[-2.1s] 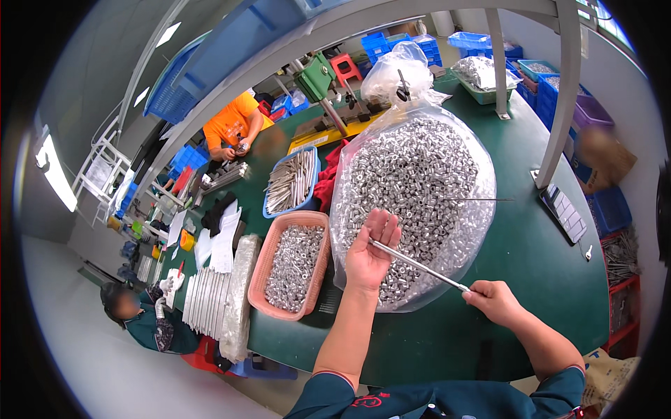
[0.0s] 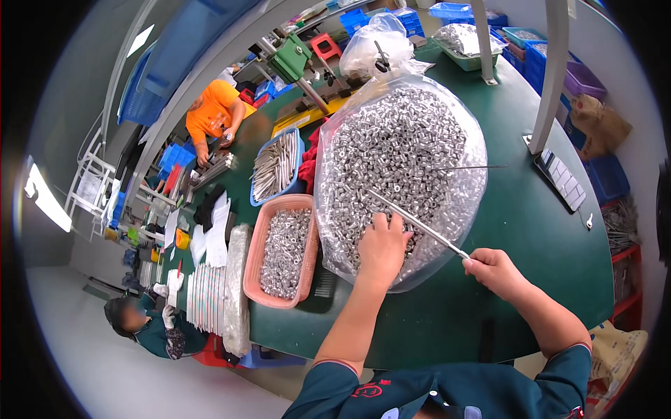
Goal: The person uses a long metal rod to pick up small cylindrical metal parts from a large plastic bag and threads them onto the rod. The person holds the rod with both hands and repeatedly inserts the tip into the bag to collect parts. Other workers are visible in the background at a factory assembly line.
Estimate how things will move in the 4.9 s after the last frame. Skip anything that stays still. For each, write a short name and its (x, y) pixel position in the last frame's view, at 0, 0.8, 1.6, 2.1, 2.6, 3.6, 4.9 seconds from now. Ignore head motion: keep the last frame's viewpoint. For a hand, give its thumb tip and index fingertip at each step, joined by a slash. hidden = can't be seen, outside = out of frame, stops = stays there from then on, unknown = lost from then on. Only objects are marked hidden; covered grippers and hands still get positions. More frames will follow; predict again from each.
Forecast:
long metal rod: (423, 226) (414, 241) (414, 246) (416, 242) (422, 241) hidden (418, 241)
left hand: (409, 237)/(396, 222) (341, 206)/(357, 210) (350, 209)/(360, 216) (346, 207)/(360, 209) (357, 209)/(367, 214) (341, 206)/(365, 211) (348, 207)/(368, 209)

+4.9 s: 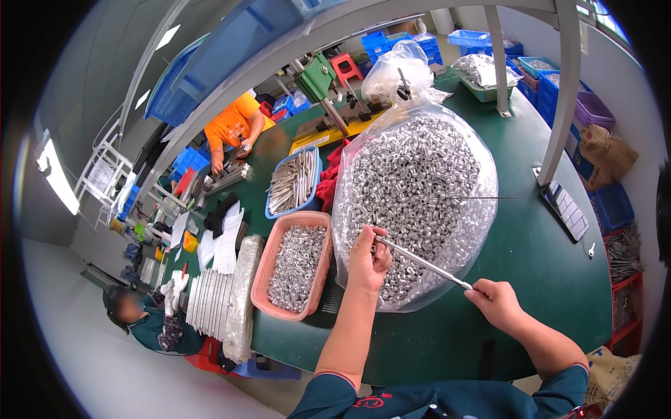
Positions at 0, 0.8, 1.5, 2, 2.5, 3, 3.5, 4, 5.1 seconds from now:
handful of small cylindrical metal parts: (374, 249) (368, 251) (373, 252) (374, 250) (390, 250) (368, 253) (372, 257) (372, 254) (391, 256)
left hand: (364, 228)/(382, 232) (366, 232)/(382, 227) (368, 229)/(387, 225) (362, 229)/(380, 222) (376, 226)/(403, 230) (367, 229)/(382, 231) (366, 229)/(387, 239) (359, 225)/(387, 240) (373, 232)/(400, 236)

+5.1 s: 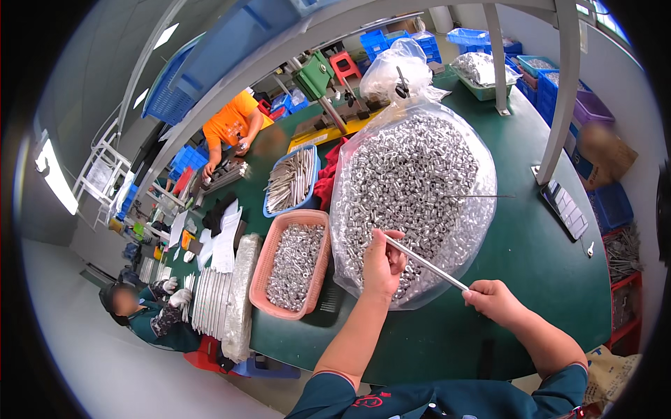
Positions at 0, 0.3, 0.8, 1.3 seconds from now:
handful of small cylindrical metal parts: (389, 255) (376, 248) (360, 249) (365, 250)
left hand: (370, 230)/(398, 234) (374, 231)/(381, 226) (359, 231)/(364, 223) (364, 235)/(374, 228)

